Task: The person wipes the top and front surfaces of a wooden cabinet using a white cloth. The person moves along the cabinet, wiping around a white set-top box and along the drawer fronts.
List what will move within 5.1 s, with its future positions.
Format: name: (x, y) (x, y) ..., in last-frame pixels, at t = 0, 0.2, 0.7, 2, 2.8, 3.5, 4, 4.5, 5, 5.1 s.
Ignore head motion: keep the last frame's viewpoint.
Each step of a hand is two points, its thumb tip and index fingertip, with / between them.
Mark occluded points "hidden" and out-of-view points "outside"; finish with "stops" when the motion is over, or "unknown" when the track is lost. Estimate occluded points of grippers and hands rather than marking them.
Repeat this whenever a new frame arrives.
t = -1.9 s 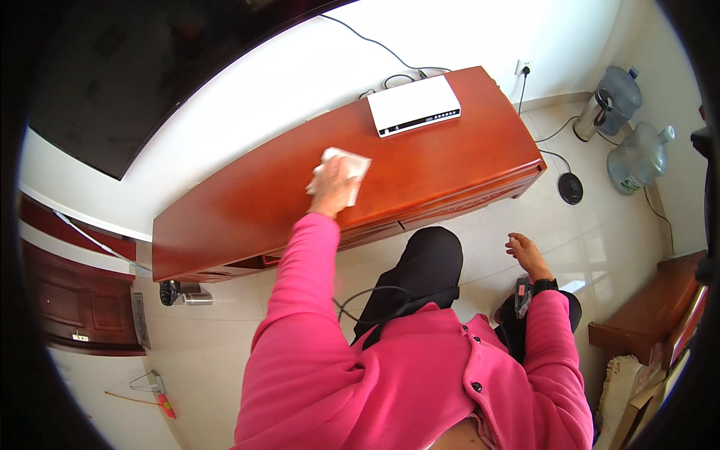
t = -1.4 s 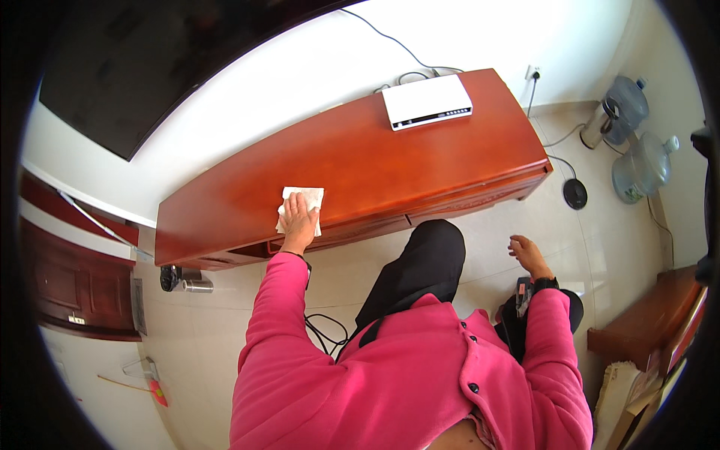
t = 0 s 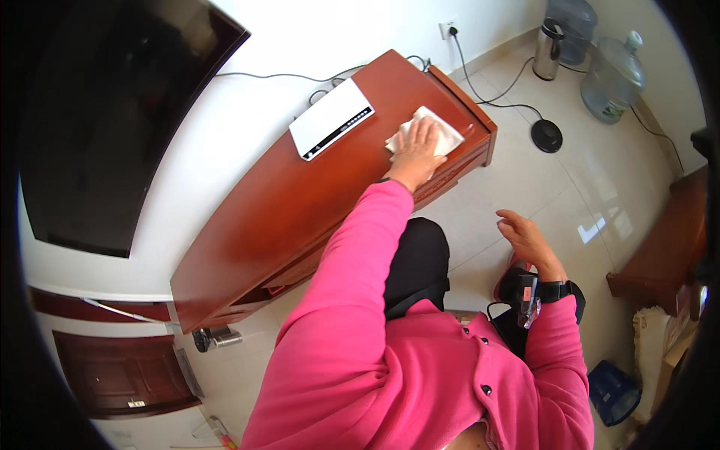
white cloth: (428, 135) (430, 136) (292, 218) (279, 160) (261, 264) (342, 188) (276, 179) (220, 258) (222, 290) (222, 287)
left hand: (432, 162)/(421, 128) (442, 161)/(436, 126) (305, 222)/(291, 203) (288, 161)/(280, 148) (273, 263)/(260, 253) (352, 195)/(344, 171) (282, 177)/(273, 166) (225, 253)/(221, 251) (223, 280)/(215, 284) (224, 278)/(215, 281)
right hand: (500, 225)/(499, 214) (501, 224)/(499, 213) (489, 222)/(487, 215) (498, 244)/(499, 239) (492, 238)/(491, 232) (445, 172)/(445, 162) (317, 227)/(310, 207) stops

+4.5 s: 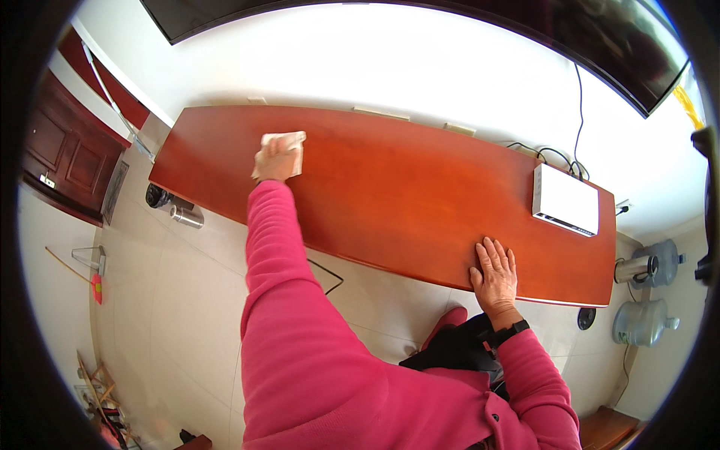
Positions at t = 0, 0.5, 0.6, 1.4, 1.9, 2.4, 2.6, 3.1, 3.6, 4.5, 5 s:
white cloth: (281, 153) (244, 182) (244, 177) (397, 146) (330, 232) (268, 208) (268, 210) (359, 235) (394, 233) (552, 268) (540, 268)
left hand: (295, 155)/(288, 146) (256, 175)/(240, 168) (257, 172)/(241, 162) (410, 153)/(405, 134) (343, 239)/(334, 218) (275, 203)/(254, 207) (279, 206)/(254, 210) (372, 234)/(338, 233) (413, 227)/(389, 213) (547, 269)/(559, 256) (528, 274)/(539, 269)
right hand: (473, 269)/(480, 245) (476, 269)/(481, 244) (477, 270)/(482, 246) (472, 268)/(478, 244) (531, 293)/(538, 273) (561, 345)/(569, 326) (553, 341)/(559, 323) (549, 350)/(550, 337) (558, 359)/(557, 347) (560, 366)/(560, 354) (555, 365)/(555, 354)

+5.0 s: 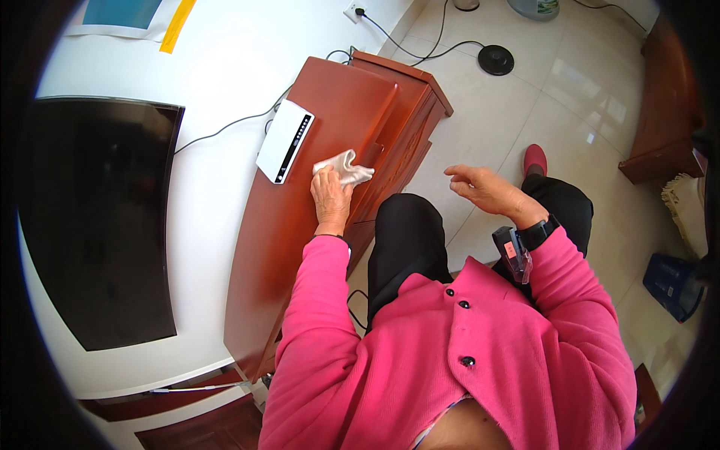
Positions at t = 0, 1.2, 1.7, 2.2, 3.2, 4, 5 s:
white cloth: (343, 171) (377, 110) (380, 90) (327, 95) (371, 85) (293, 250) (302, 216)
left hand: (347, 184)/(338, 176) (386, 128)/(369, 98) (393, 90)/(372, 72) (336, 85)/(315, 82) (381, 80)/(374, 73) (302, 244)/(286, 235) (321, 228)/(293, 204)
right hand: (454, 185)/(447, 174) (456, 120)/(448, 112) (461, 138)/(455, 127) (457, 151)/(451, 138) (458, 163)/(452, 150) (461, 153)/(458, 144) (455, 160)/(451, 152)

